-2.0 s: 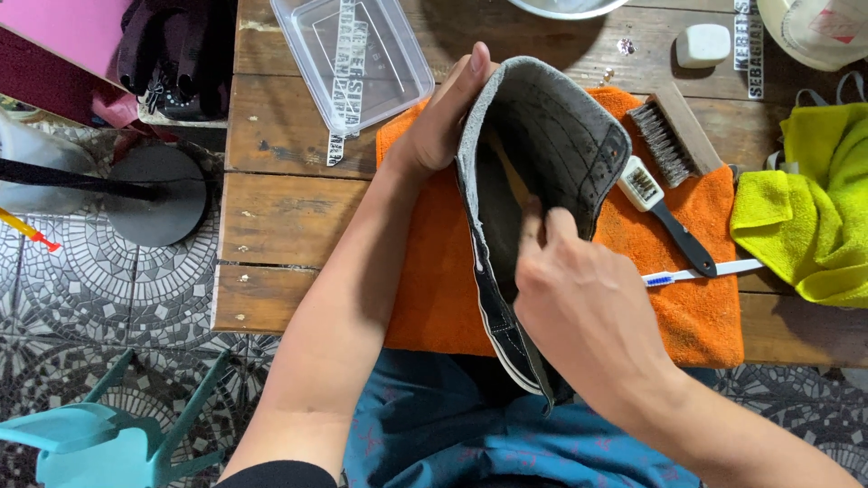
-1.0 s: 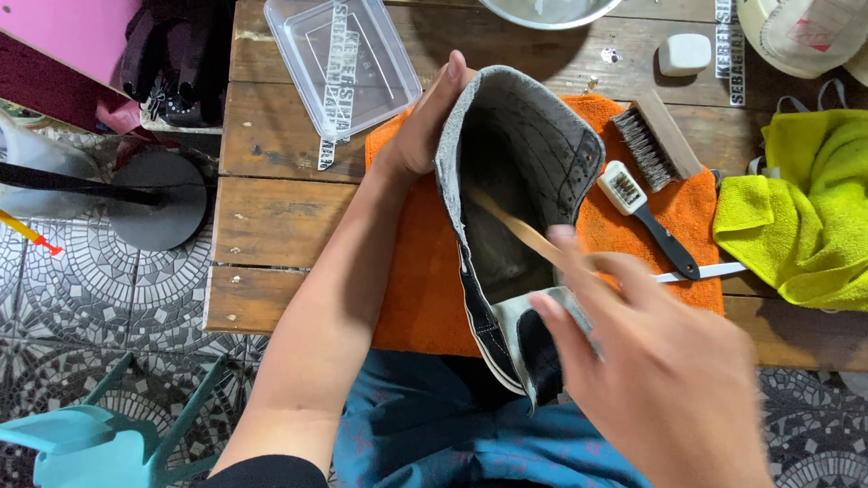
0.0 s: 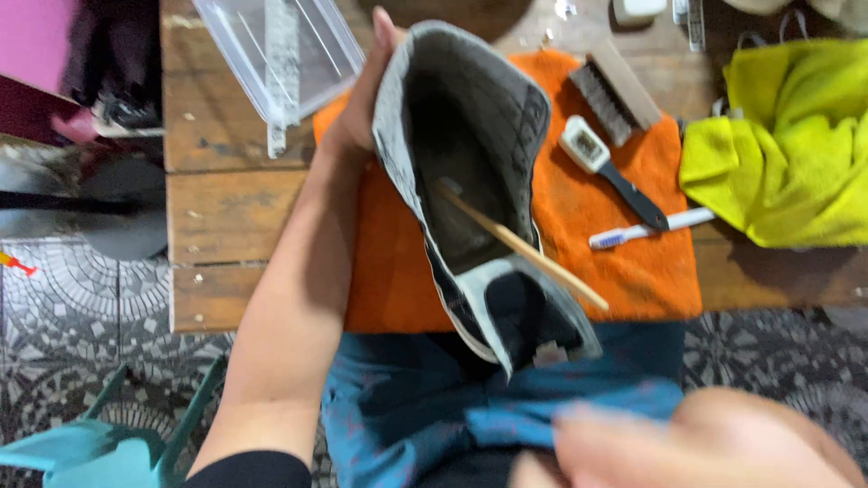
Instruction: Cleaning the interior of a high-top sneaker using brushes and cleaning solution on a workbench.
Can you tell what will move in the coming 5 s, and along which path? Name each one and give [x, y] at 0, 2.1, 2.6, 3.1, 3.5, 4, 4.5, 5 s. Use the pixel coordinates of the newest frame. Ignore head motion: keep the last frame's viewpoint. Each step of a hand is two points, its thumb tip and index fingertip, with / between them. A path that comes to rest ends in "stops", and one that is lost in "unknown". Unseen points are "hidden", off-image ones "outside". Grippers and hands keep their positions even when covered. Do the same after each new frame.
black high-top sneaker: [477, 197] [465, 208] [467, 211] stops
wooden block scrub brush: [614, 92] outside outside outside outside [651, 194] [607, 211] [600, 205]
left hand: [389, 20]/[416, 92] outside/[442, 88] outside/[455, 92] outside/[455, 94] outside/[470, 62] outside/[470, 41] [348, 1]/[473, 50] outside/[474, 50]

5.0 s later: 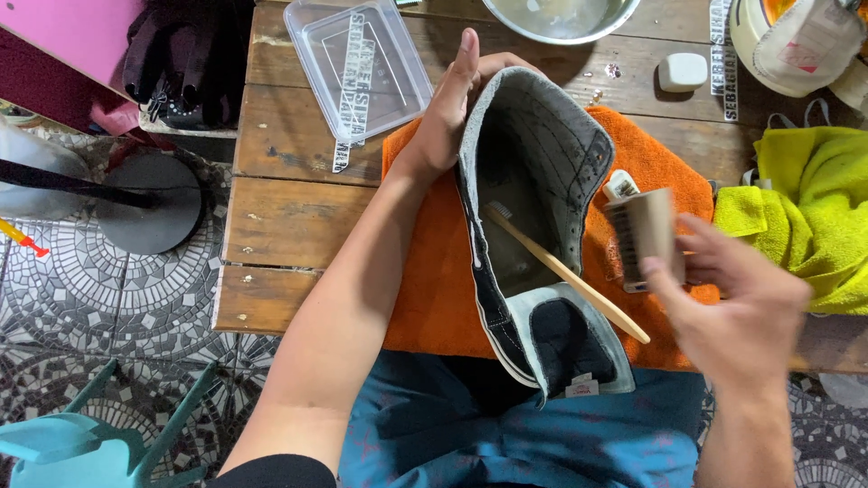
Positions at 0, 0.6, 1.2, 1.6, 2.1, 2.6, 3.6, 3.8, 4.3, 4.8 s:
wooden block scrub brush: [643, 240] [514, 174] [510, 160] [517, 155] [517, 176] [507, 183] [505, 184] [507, 164] [524, 171] [516, 158]
left hand: [467, 35]/[550, 89] [459, 32]/[545, 97] [461, 31]/[523, 118] [465, 34]/[482, 120] [463, 32]/[479, 117] [471, 34]/[484, 118] [468, 41]/[498, 121] [476, 41]/[487, 119] stops
right hand: [657, 257]/[689, 213] [516, 208]/[534, 206] [504, 190]/[546, 194] [530, 197]/[537, 201] [541, 217]/[538, 216] [511, 210]/[546, 208] [517, 212]/[541, 221] [523, 184]/[531, 193] [512, 199]/[544, 209] [551, 197]/[546, 202]

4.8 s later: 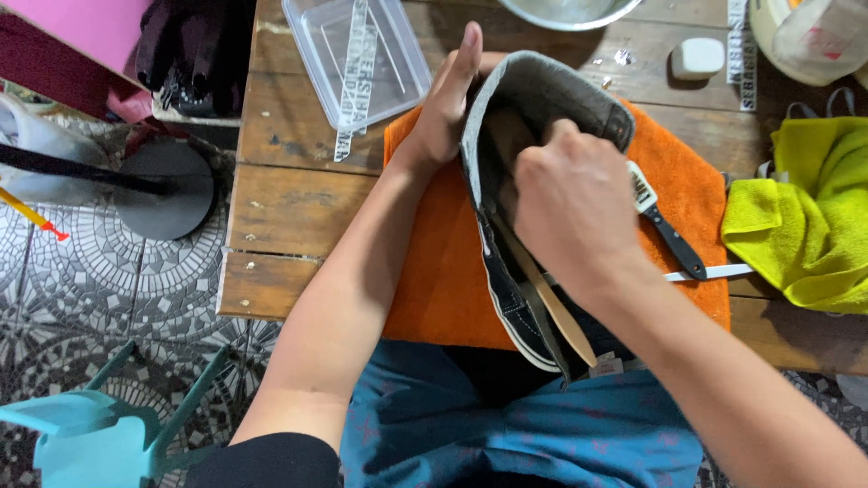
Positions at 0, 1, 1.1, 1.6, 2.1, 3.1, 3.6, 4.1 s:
wooden block scrub brush: [515, 149] [525, 176] [530, 184] [517, 198] [521, 205] [511, 150] [525, 203] [510, 144]
left hand: [474, 27]/[487, 110] [477, 28]/[474, 103] [475, 30]/[473, 105] [479, 31]/[473, 99] [482, 34]/[477, 105] [483, 31]/[477, 99] [481, 42]/[472, 100] [479, 47]/[477, 94]
right hand: [550, 189]/[545, 194] [545, 206]/[550, 209] [540, 216]/[560, 217] [544, 237]/[556, 230] [528, 230]/[569, 247] [503, 174]/[519, 175] [540, 229]/[514, 177] [521, 175]/[519, 150]

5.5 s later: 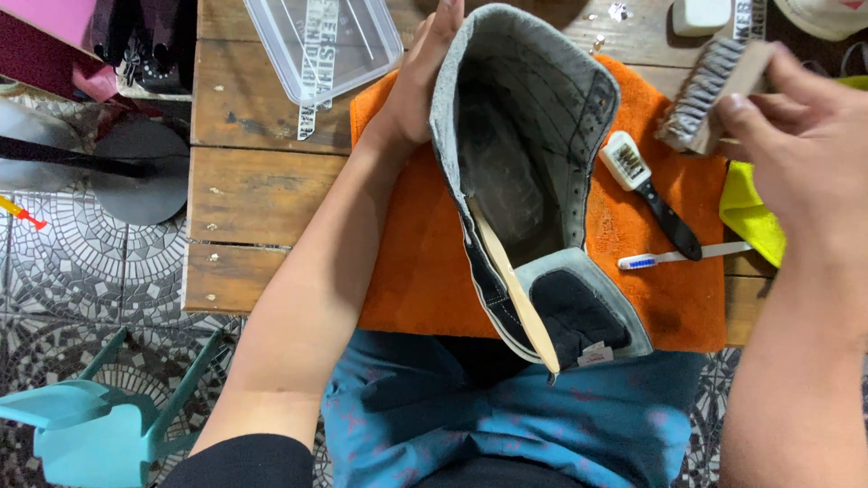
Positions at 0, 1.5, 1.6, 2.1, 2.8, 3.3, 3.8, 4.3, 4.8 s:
black high-top sneaker: [526, 187] [513, 189] [512, 190] [514, 191] [513, 191] [516, 191] [511, 198] [513, 195] [514, 192]
long bamboo toothbrush: [513, 285] [514, 209] [505, 196] [508, 191] [503, 203] [496, 193] [509, 231] [513, 213] [506, 172]
wooden block scrub brush: [715, 95] [695, 105] stops
left hand: [468, 55]/[466, 3] outside/[442, 78] outside/[441, 80] outside/[443, 78] outside/[444, 79] outside/[448, 79] outside/[443, 82] outside/[439, 76] outside/[463, 91]
right hand: [723, 107]/[754, 50] [544, 257]/[532, 200] [533, 242]/[520, 204] [530, 240]/[519, 230] [528, 227]/[516, 236] [510, 226]/[505, 245] [540, 267]/[528, 234] [556, 249]/[540, 240] [529, 188]/[522, 227]

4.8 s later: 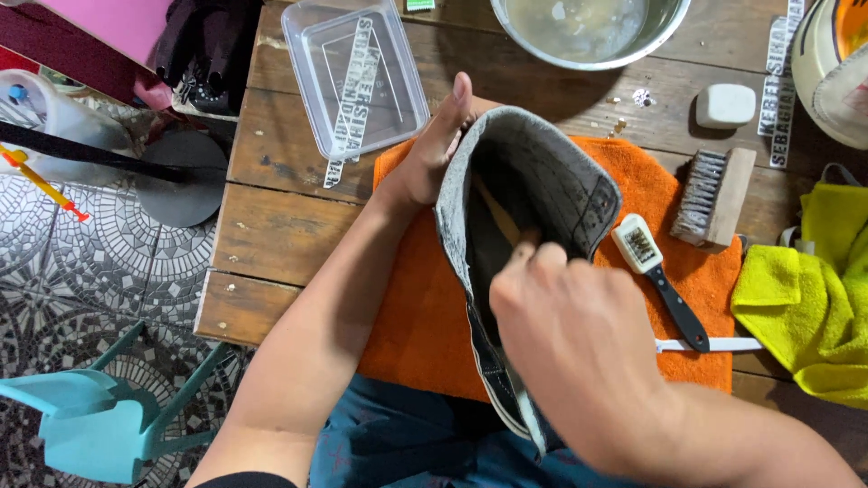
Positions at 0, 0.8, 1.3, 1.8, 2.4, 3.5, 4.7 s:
long bamboo toothbrush: [518, 244] [522, 259] [517, 245] [517, 288] [513, 288] [508, 252] [521, 240]
left hand: [463, 86]/[482, 168] [474, 97]/[463, 140] [470, 80]/[466, 160] stops
right hand: [537, 269]/[527, 303] [542, 298]/[536, 300] [538, 288]/[529, 308] [535, 303]/[533, 322] [531, 305]/[522, 291] [525, 290]/[515, 275] [539, 291]/[533, 309]

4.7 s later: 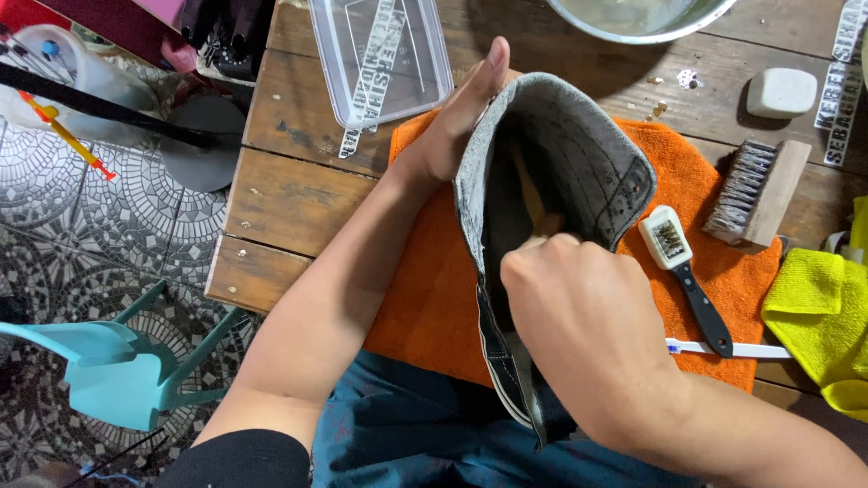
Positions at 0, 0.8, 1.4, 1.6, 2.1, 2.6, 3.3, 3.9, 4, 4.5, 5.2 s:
black high-top sneaker: [545, 251] [542, 254] [543, 255] [541, 248] [544, 250] [544, 255] [547, 253] [539, 263] stops
long bamboo toothbrush: [540, 225] [530, 264] [520, 270] [525, 235] [538, 243] [538, 278] [544, 264] [547, 260] [555, 274] [562, 251] [564, 293]
right hand: [554, 280]/[546, 299] [562, 305]/[549, 262] [538, 291]/[535, 284] [542, 274]/[533, 302] [557, 293]/[547, 300] [552, 309]/[545, 340] [561, 316]/[554, 336] [563, 316]/[548, 337] [560, 321]/[548, 348] [564, 308]/[554, 334] [553, 356]/[536, 376]

